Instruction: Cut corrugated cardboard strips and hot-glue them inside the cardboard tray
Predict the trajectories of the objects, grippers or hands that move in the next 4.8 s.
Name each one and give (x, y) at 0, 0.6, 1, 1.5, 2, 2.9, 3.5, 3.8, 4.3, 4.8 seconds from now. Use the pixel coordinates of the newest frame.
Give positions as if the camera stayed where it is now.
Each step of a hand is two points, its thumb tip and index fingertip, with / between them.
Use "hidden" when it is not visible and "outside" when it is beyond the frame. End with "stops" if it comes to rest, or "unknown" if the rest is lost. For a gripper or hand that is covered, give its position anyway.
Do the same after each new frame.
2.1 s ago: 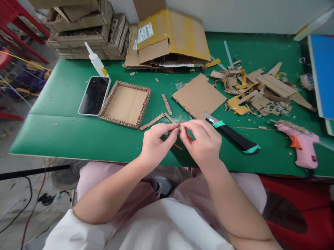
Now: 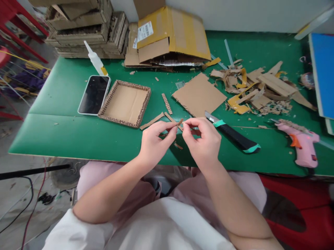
thin curved cardboard strip: (179, 124) (178, 124) (179, 125) (180, 126) (179, 126) (169, 117) (134, 112) (91, 97) (125, 122) (142, 119)
thin cardboard liner scrap: hidden hidden hidden hidden hidden (179, 126) (193, 135) (201, 140) (215, 149) (215, 149)
left hand: (175, 128)/(180, 127) (176, 129)/(179, 128) (177, 129)/(180, 130) (177, 129)/(180, 129) (175, 129)/(180, 129) (169, 120)/(172, 120) (129, 96)/(136, 97) (94, 97)/(102, 96) (123, 126)/(127, 123) (139, 122)/(140, 121)
right hand: (185, 124)/(184, 127) (180, 128)/(179, 123) (182, 127)/(180, 126) (184, 125)/(182, 128) (183, 126)/(181, 128) (186, 125)/(184, 128) (155, 148)/(149, 139) (163, 154)/(158, 142) (153, 150)/(149, 136) (196, 151)/(193, 140)

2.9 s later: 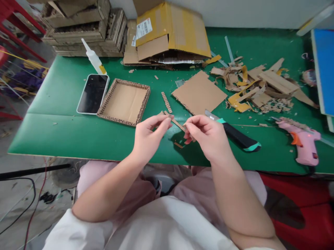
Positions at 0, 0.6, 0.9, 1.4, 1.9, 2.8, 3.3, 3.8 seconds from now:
square cardboard tray: (124, 102) (124, 102) (124, 102) (122, 103) (127, 103) (136, 115) (133, 114) (134, 116)
thin curved cardboard strip: (168, 116) (132, 111) (89, 96) (124, 121) (141, 119) (134, 128) (139, 127) (174, 139)
thin cardboard liner scrap: (179, 125) (194, 134) (202, 139) (218, 148) stops
left hand: (169, 119)/(171, 119) (128, 94)/(135, 96) (92, 96)/(100, 94) (122, 125)/(126, 123) (139, 121)/(140, 120) (133, 130)/(141, 125) (137, 130)/(141, 125) (163, 144)/(166, 139)
right hand: (186, 124)/(184, 127) (154, 148)/(149, 138) (163, 153)/(157, 141) (152, 149)/(149, 135) (196, 150)/(193, 139) (191, 143)/(188, 141) (145, 128)/(144, 127) (184, 138)/(183, 136)

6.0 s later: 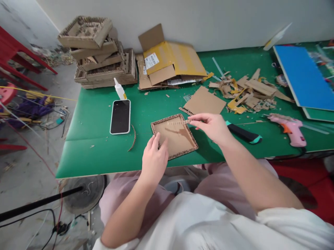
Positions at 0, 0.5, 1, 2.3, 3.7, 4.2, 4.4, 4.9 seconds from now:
short cardboard strip: (177, 123) (172, 125) (173, 126) (167, 128) (171, 127) (167, 118) (142, 115) (145, 125)
left hand: (164, 148)/(166, 139) (179, 146)/(174, 133) (183, 144)/(177, 130) (142, 125)/(143, 126) (170, 129)/(170, 127) (166, 123)/(165, 121) (147, 121)/(145, 119) (157, 120)/(155, 116)
right hand: (189, 122)/(187, 119) (178, 121)/(178, 123) (179, 120)/(179, 122) (173, 123)/(174, 126) (178, 125)/(179, 125) (208, 113)/(205, 114) (216, 117)/(214, 119) (208, 125)/(209, 127)

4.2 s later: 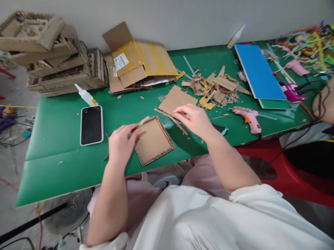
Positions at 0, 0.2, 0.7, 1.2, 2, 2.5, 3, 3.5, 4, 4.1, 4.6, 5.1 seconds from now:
short cardboard strip: (142, 122) (116, 122) (119, 132) stops
long cardboard strip: (177, 124) (177, 124) (175, 123) (160, 122) (173, 125) (172, 124) (180, 125) (190, 105) (190, 109) (189, 110) (174, 111) (184, 106)
left hand: (137, 129)/(137, 127) (119, 129)/(117, 126) (128, 127)/(126, 123) (164, 119)/(165, 120) (178, 122)/(172, 126) (178, 123)/(175, 124) (180, 125)/(180, 130) (182, 130)/(183, 126) (182, 129)/(183, 126) (181, 128)/(182, 126) (179, 130)/(183, 126) (178, 126)/(177, 123)
right hand: (176, 116)/(174, 116) (186, 118)/(185, 120) (178, 127)/(180, 127) (174, 132)/(173, 125) (190, 131)/(184, 131) (189, 130)/(186, 133) (187, 128)/(186, 131) (187, 127)/(187, 131) (189, 126)/(188, 128) (186, 127)/(185, 127) (186, 126)/(184, 126) (197, 126)/(194, 126)

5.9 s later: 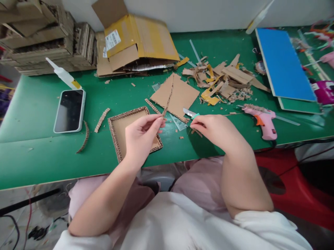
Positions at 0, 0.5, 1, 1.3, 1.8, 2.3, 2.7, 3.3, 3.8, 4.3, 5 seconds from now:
long cardboard strip: (170, 96) (172, 103) (172, 106) (178, 105) (177, 101) (178, 100) (184, 103) (181, 97) (178, 96) (183, 96) (185, 95)
left hand: (163, 119)/(163, 117) (170, 126)/(172, 122) (171, 126)/(172, 124) (173, 126)/(173, 123) (169, 128)/(173, 122) (170, 129)/(175, 124) (173, 130)/(175, 123) (171, 129)/(177, 123) (172, 131)/(177, 124) stops
right hand: (193, 125)/(192, 128) (176, 126)/(170, 122) (177, 124)/(174, 127) (178, 124)/(177, 126) (175, 128)/(174, 125) (176, 126)/(174, 126) (178, 125)/(176, 129) (176, 126)/(174, 127) stops

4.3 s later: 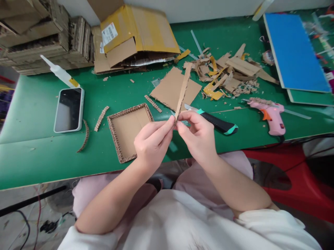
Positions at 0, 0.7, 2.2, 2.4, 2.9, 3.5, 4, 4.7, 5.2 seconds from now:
long cardboard strip: (183, 90) (185, 89) (181, 97) (179, 100) (177, 103) (174, 105) (153, 80) (153, 94) (144, 97)
left hand: (171, 128)/(178, 119) (170, 129)/(179, 119) (172, 125)/(176, 120) (173, 127)/(177, 122) (72, 114)/(51, 99) (88, 120)/(80, 105) (149, 109)/(153, 97) (86, 111)/(72, 100) (137, 117)/(137, 109)
right hand: (176, 123)/(174, 122) (175, 122)/(173, 122) (179, 122)/(177, 124) (178, 122)/(177, 124) (180, 119)/(181, 118) (175, 121)/(178, 119) (155, 105)/(158, 102) (156, 109)/(159, 107) (152, 112)/(155, 111)

